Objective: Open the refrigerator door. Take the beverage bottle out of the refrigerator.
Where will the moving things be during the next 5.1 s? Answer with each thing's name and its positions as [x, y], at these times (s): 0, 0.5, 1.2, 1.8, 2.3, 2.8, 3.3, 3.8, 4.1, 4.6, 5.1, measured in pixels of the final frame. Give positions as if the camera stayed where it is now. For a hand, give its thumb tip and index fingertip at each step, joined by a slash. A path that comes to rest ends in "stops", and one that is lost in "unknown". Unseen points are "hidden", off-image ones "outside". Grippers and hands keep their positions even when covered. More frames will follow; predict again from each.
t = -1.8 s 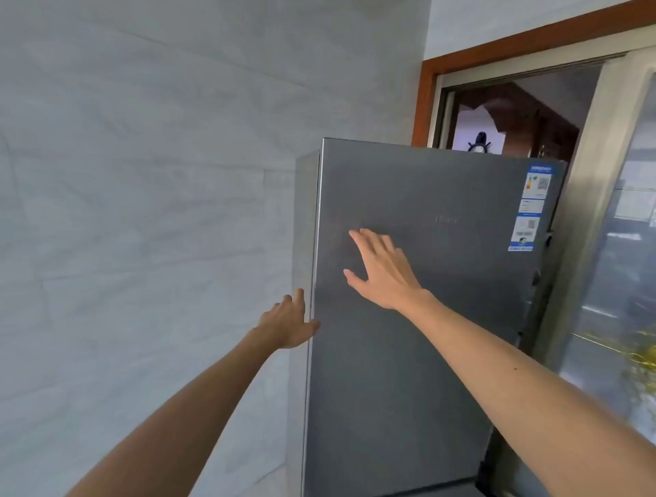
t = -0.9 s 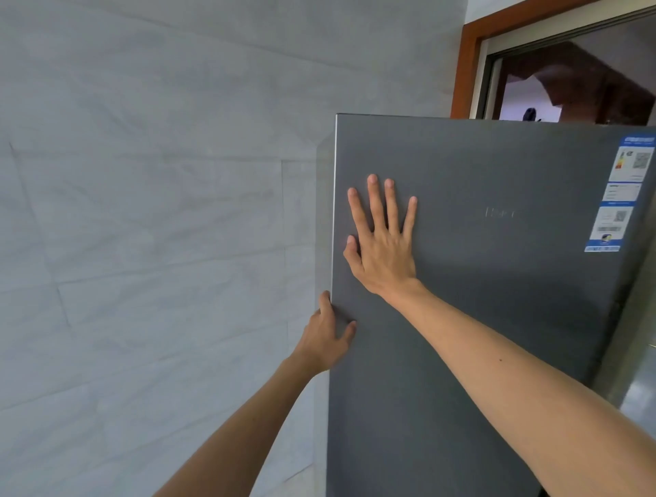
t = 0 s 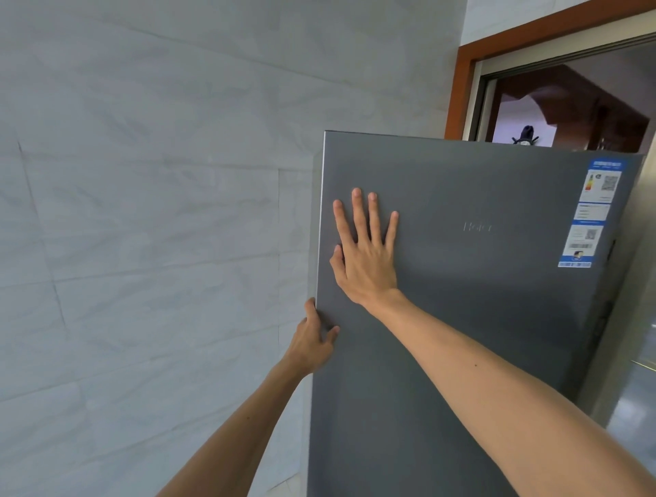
gray refrigerator door: [451, 333] [457, 351] [467, 390] [540, 442] outside outside outside outside outside stops
left hand: [335, 327]/[322, 306] [337, 353]/[324, 320] [383, 429]/[357, 359] outside/[469, 404] unknown
right hand: [342, 247]/[343, 202] [343, 260]/[357, 207] [355, 312]/[423, 234] [556, 419]/outside unknown

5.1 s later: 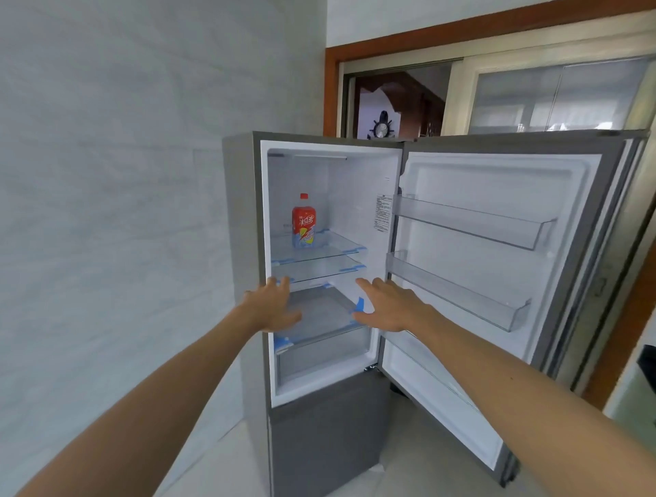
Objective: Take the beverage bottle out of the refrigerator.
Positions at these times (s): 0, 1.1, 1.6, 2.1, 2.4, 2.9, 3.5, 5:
red-labeled iced tea bottle: [303, 223] [303, 223] [303, 223] [303, 223] [303, 223] [303, 223] [305, 223] [326, 217]
red bottle cap: [303, 196] [303, 196] [303, 196] [303, 196] [303, 196] [303, 196] [305, 196] [330, 184]
left hand: [301, 311]/[286, 276] [326, 261]/[308, 244] [315, 255]/[300, 237] [303, 238]/[292, 223] [302, 237]/[291, 223] [305, 233]/[290, 224] [298, 234]/[279, 228] [295, 222]/[308, 236]
right hand: [353, 313]/[358, 280] [365, 262]/[366, 240] [355, 253]/[356, 236] [334, 234]/[336, 219] [329, 231]/[331, 215] [311, 218]/[314, 203] [303, 217]/[303, 206] [324, 208]/[328, 193]

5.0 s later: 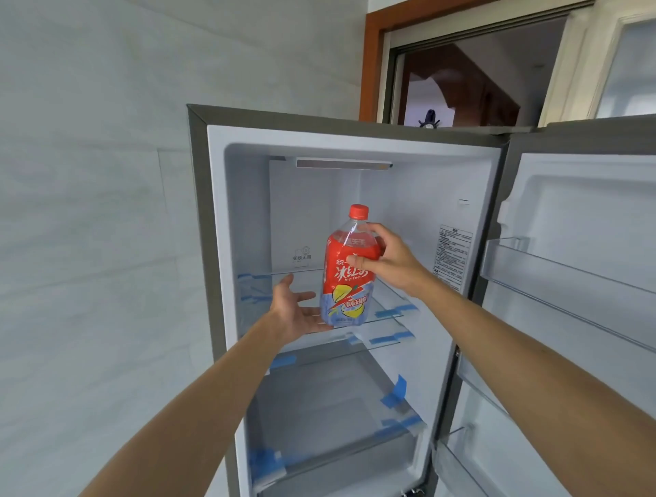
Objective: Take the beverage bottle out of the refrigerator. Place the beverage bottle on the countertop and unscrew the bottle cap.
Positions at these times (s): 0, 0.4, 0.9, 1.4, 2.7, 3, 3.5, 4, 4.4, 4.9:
red-labeled iced tea bottle: [350, 273] [365, 289] [363, 331] [257, 401] hidden hidden hidden hidden hidden hidden
red bottle cap: [359, 212] [376, 222] [375, 247] [255, 284] hidden hidden hidden hidden hidden hidden
left hand: [295, 275]/[317, 296] [302, 290]/[326, 311] [280, 339]/[311, 354] [130, 432]/[193, 435] unknown
right hand: [346, 258]/[355, 228] [362, 273]/[369, 239] [363, 316]/[363, 266] [247, 388]/[248, 306] unknown

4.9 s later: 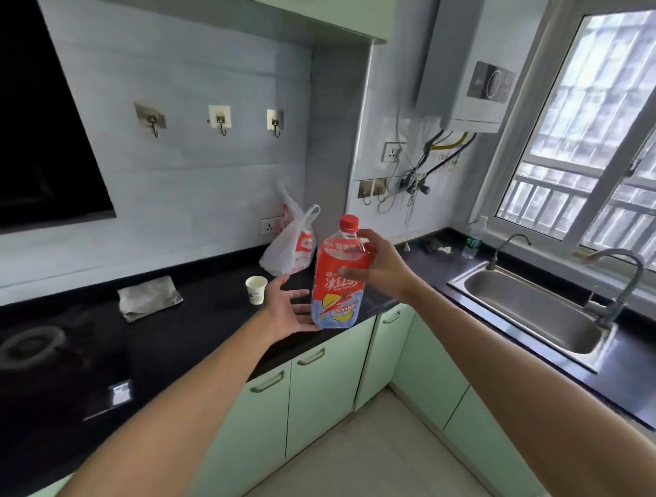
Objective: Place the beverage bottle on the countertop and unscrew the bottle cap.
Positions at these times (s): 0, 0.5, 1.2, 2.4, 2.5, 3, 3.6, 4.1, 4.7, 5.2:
red-labeled iced tea bottle: [340, 278] [255, 266] [222, 283] [216, 305] [215, 305] [212, 311] stops
red bottle cap: [350, 222] [259, 218] [218, 250] [208, 286] [207, 287] [207, 293] [208, 286] stops
left hand: [291, 276]/[312, 295] [216, 276]/[238, 292] [187, 295]/[206, 309] [174, 315]/[192, 322] [176, 314]/[192, 322] [176, 319]/[193, 324] [217, 315]/[199, 295] [220, 311]/[207, 294] [221, 309]/[207, 298] [220, 313]/[207, 300]
right hand: [340, 273]/[348, 240] [250, 261]/[260, 232] [219, 283]/[220, 257] [212, 311]/[211, 287] [211, 311]/[210, 287] [210, 316]/[209, 293] [207, 295]/[207, 277] [192, 285]/[218, 283] [210, 289]/[196, 281] [206, 291]/[190, 283]

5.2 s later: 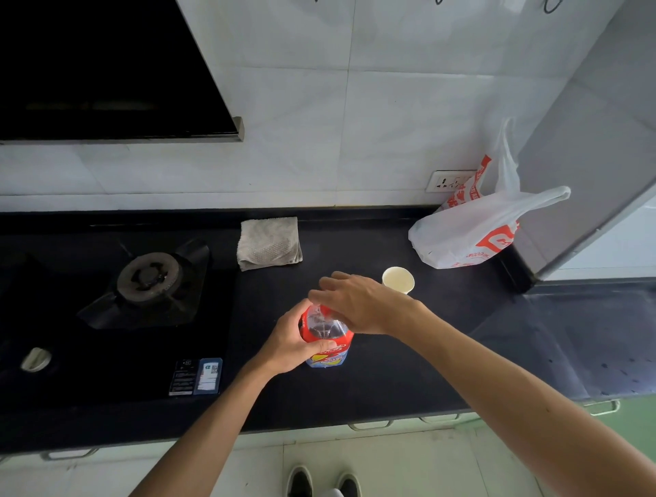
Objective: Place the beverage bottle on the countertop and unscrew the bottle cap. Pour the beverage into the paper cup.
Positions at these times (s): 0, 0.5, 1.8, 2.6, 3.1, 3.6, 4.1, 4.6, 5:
red-labeled iced tea bottle: [327, 335] [327, 336] [327, 336] [333, 331] [342, 327] [343, 325] [336, 326] [344, 316] [366, 264]
red bottle cap: [327, 309] [330, 305] [330, 306] [414, 338] [428, 352] stops
white paper cup: [398, 281] [398, 281] [398, 281] [398, 281] [398, 281] [398, 281] [397, 282] [408, 272] [435, 245]
left hand: [336, 343]/[325, 308] [336, 344]/[326, 301] [337, 344]/[328, 307] [339, 345]/[328, 302] [351, 341]/[331, 300] [352, 339]/[333, 297] [349, 349]/[328, 295] [357, 331]/[335, 290] [384, 279]/[379, 227]
right hand: [324, 316]/[306, 294] [320, 308]/[327, 294] [327, 311]/[316, 293] [416, 345]/[417, 344] [429, 359]/[424, 341] [416, 324]/[426, 288] [389, 296]/[401, 265] [398, 285]/[410, 249] [427, 259]/[437, 216]

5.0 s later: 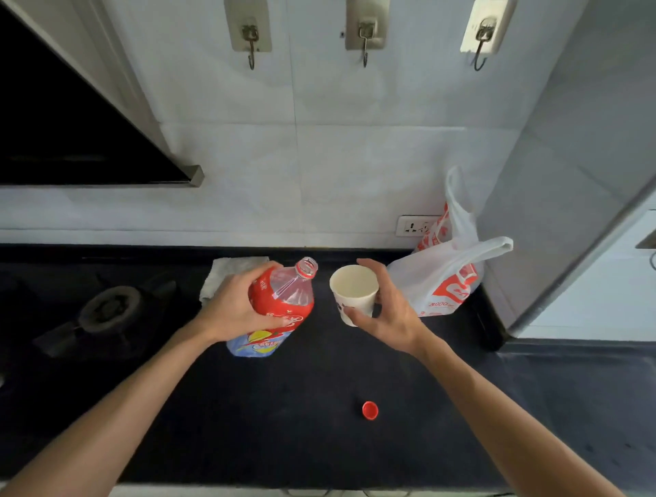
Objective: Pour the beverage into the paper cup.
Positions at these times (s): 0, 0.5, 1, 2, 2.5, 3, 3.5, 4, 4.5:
red-labeled iced tea bottle: [272, 310] [264, 268] [256, 245] [252, 243] [268, 267] [287, 296] [270, 324] [257, 328] [258, 337]
white paper cup: [354, 293] [366, 275] [355, 268] [349, 278] [368, 232] [371, 243] [347, 269] [329, 286] [326, 295]
left hand: [292, 326]/[289, 273] [291, 287]/[301, 234] [276, 268]/[295, 227] [264, 268]/[292, 220] [286, 282]/[278, 228] [299, 303]/[285, 256] [279, 336]/[263, 289] [269, 346]/[260, 306] [265, 356]/[261, 315]
right hand: [346, 308]/[360, 263] [355, 291]/[366, 243] [346, 284]/[356, 235] [341, 294]/[347, 248] [357, 241]/[373, 200] [360, 254]/[374, 213] [338, 284]/[350, 244] [324, 299]/[333, 267] [322, 312]/[331, 280]

